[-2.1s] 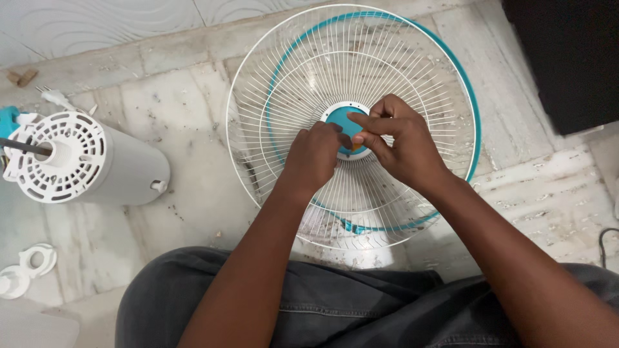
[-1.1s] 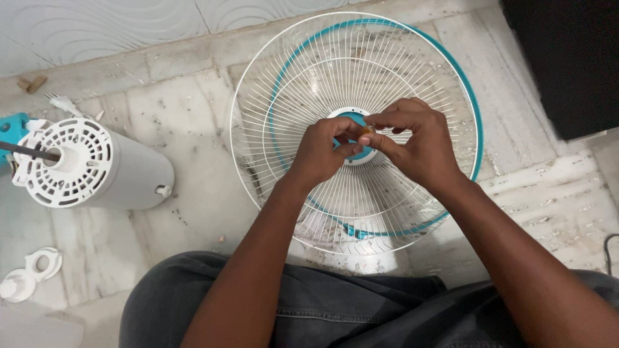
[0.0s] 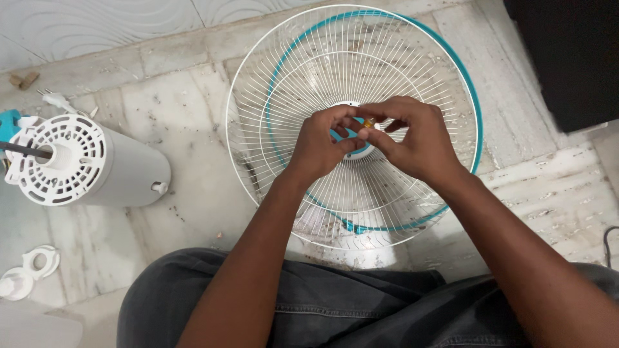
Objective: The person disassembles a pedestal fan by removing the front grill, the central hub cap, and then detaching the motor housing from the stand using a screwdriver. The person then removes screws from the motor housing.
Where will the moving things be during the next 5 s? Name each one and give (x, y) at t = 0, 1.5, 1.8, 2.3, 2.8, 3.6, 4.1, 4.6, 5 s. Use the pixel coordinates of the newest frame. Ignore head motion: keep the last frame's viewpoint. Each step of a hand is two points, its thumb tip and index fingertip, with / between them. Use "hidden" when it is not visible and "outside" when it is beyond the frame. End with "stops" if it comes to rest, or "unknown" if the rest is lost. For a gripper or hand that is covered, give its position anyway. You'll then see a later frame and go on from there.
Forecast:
yellow-handled screwdriver: (368, 125) (363, 136) (363, 146) (363, 149) (365, 148) (368, 152) (406, 118) (403, 119) (417, 108)
left hand: (365, 145)/(363, 121) (216, 88)/(212, 68) (201, 120)/(199, 114) (199, 130)/(207, 127) (200, 130)/(209, 126) (326, 156)/(328, 141) (258, 105)/(258, 89) (229, 98)/(233, 107) (235, 95)/(243, 109)
right hand: (363, 134)/(360, 111) (353, 141)/(365, 137) (350, 155)/(362, 147) (350, 160)/(364, 151) (353, 159)/(365, 149) (362, 165)/(357, 150) (407, 125)/(404, 103) (404, 129)/(397, 111) (417, 115)/(410, 96)

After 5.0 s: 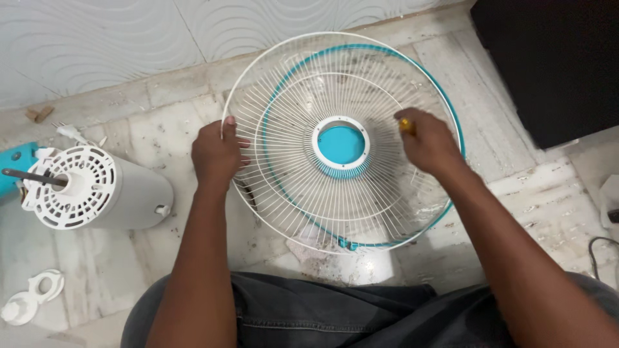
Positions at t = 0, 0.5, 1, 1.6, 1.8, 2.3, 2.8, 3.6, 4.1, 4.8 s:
yellow-handled screwdriver: (406, 126) (520, 101) (380, 159) (442, 133) (455, 123) (527, 99) (471, 106) (440, 140) (412, 139) (467, 113)
white wire front fan grill: (339, 143) (328, 136) (326, 131) (320, 145) (320, 150) (324, 153) (354, 148) (363, 137) stops
round teal hub cap: (341, 149) (341, 149) (349, 155) (406, 156) (416, 139) (478, 82) (413, 109) (398, 152) (369, 153) (426, 117)
left hand: (231, 116)/(239, 129) (206, 108)/(216, 118) (201, 108)/(213, 120) (204, 116)/(213, 122) (209, 118)/(218, 125) (217, 123)/(225, 131) (262, 142)/(252, 140) (297, 143)/(292, 129) (339, 154)/(337, 139) (336, 202)/(328, 158)
right hand: (406, 133)/(399, 114) (498, 109)/(489, 109) (377, 169)/(377, 163) (427, 145)/(444, 133) (439, 135)/(451, 135) (501, 101)/(503, 105) (445, 112)/(444, 108) (426, 156)/(421, 144) (390, 143)/(394, 153) (445, 125)/(450, 119)

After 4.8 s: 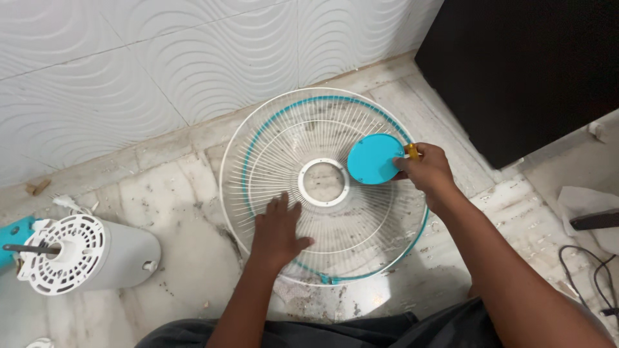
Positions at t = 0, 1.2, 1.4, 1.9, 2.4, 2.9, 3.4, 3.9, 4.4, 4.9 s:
yellow-handled screwdriver: (412, 151) (408, 155) (416, 151) (384, 161) (395, 168) (377, 164) (353, 171) (253, 201) (120, 273) (86, 301)
white wire front fan grill: (323, 184) (356, 158) (365, 151) (367, 143) stops
round teal hub cap: (375, 159) (371, 157) (378, 150) (344, 167) (361, 180) (337, 172) (306, 183) (179, 219) (46, 299) (26, 319)
teal grill rim ring: (336, 189) (372, 171) (378, 168) (379, 162) stops
left hand: (311, 243)/(299, 202) (300, 201)/(275, 179) (313, 208)/(285, 178) (311, 182)/(305, 169) (317, 197)/(296, 164) (297, 177)/(291, 167) (281, 188)/(276, 170) (156, 236)/(140, 211) (46, 329)/(16, 325) (38, 332)/outside
right hand: (395, 163)/(400, 156) (391, 164)/(396, 156) (399, 160)/(402, 154) (367, 174)/(369, 163) (379, 180)/(383, 171) (360, 175)/(359, 168) (335, 175)/(335, 173) (224, 211)/(230, 193) (101, 293)/(105, 282) (94, 277)/(94, 287)

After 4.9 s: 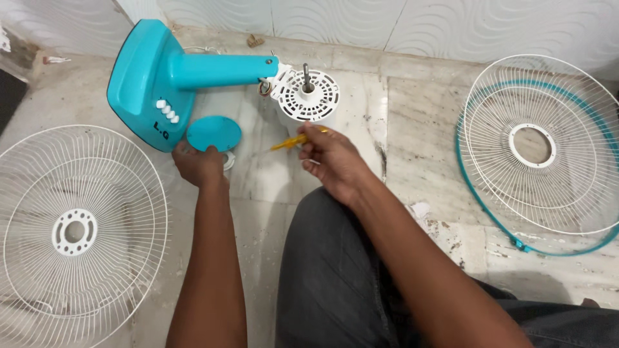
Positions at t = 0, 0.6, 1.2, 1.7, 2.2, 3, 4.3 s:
yellow-handled screwdriver: (293, 141) (398, 149) (414, 162) (420, 158) (485, 152) (486, 193) (469, 196)
crumpled white tissue: (418, 213) (418, 213) (418, 213) (418, 213) (418, 213) (420, 218) (366, 44)
white plastic ring nut: (227, 160) (227, 160) (239, 170) stops
left hand: (212, 149)/(183, 141) (269, 149)/(260, 140) (248, 175)/(234, 164) (283, 140)/(272, 136) (414, 134)/(403, 129) (399, 225)/(413, 208) (381, 91)/(346, 68)
right hand: (309, 125)/(300, 133) (427, 127)/(410, 144) (439, 143)/(425, 158) (448, 140)/(430, 153) (483, 145)/(490, 152) (466, 190)/(458, 182) (450, 196)/(445, 192)

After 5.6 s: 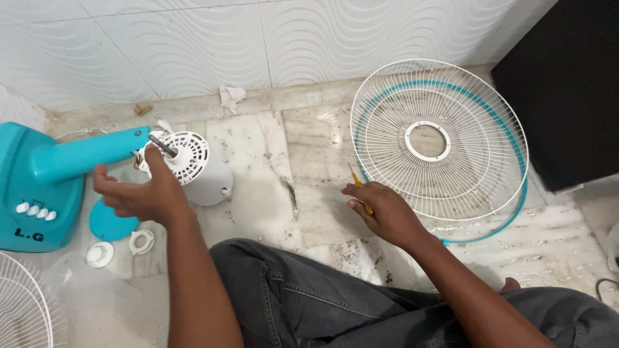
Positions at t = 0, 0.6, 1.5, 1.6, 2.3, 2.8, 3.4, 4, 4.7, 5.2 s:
yellow-handled screwdriver: (362, 190) (360, 191) (355, 189) (355, 186) (354, 175) (357, 190) (360, 173) (361, 163) (366, 159) (365, 165)
teal fan stand with white motor: (82, 158) (101, 167) (184, 157) (198, 161) (218, 164) (216, 165) (200, 169) (201, 169) (208, 176) (214, 177)
left hand: (148, 146)/(94, 164) (181, 161)/(186, 163) (259, 157)/(259, 177) (272, 165)/(272, 178) (273, 172)/(284, 196) (225, 166)/(216, 159) (231, 157)/(174, 165) (223, 148)/(177, 168) (199, 151)/(207, 161) (207, 152)/(216, 166)
right hand: (348, 205)/(344, 191) (348, 203)/(344, 191) (325, 240)/(340, 168) (321, 240)/(343, 164) (315, 230)/(335, 173) (318, 228)/(333, 174) (327, 228)/(338, 163) (334, 232)/(339, 165) (342, 229)/(345, 163) (347, 226)/(346, 163)

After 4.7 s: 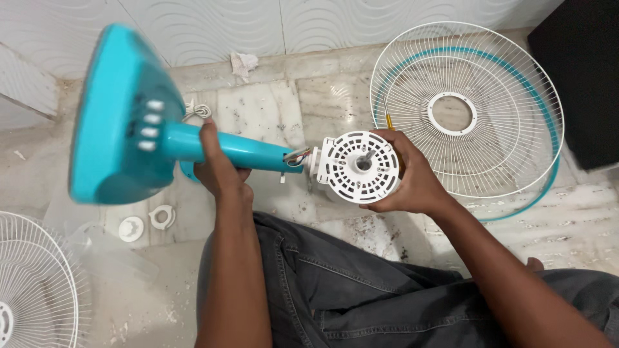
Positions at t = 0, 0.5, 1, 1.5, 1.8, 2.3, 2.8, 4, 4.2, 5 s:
yellow-handled screwdriver: (392, 130) (388, 137) (386, 139) (378, 144) (380, 144) stops
teal fan stand with white motor: (218, 148) (224, 150) (234, 162) (233, 167) (229, 168) (229, 164) (234, 156) (237, 153) stops
left hand: (208, 121)/(216, 132) (216, 122)/(226, 138) (233, 138)/(233, 146) (236, 146)/(226, 156) (273, 160)/(260, 169) (297, 182)/(276, 188) (283, 167)/(285, 186) (295, 179)/(281, 177) (288, 172)/(279, 178) (300, 180)/(280, 179)
right hand: (363, 207)/(367, 136) (367, 203)/(367, 136) (363, 206)/(364, 137) (351, 209)/(353, 140) (353, 207)/(355, 137) (355, 204)/(358, 133) (352, 202)/(358, 130) (352, 203)/(365, 128) stops

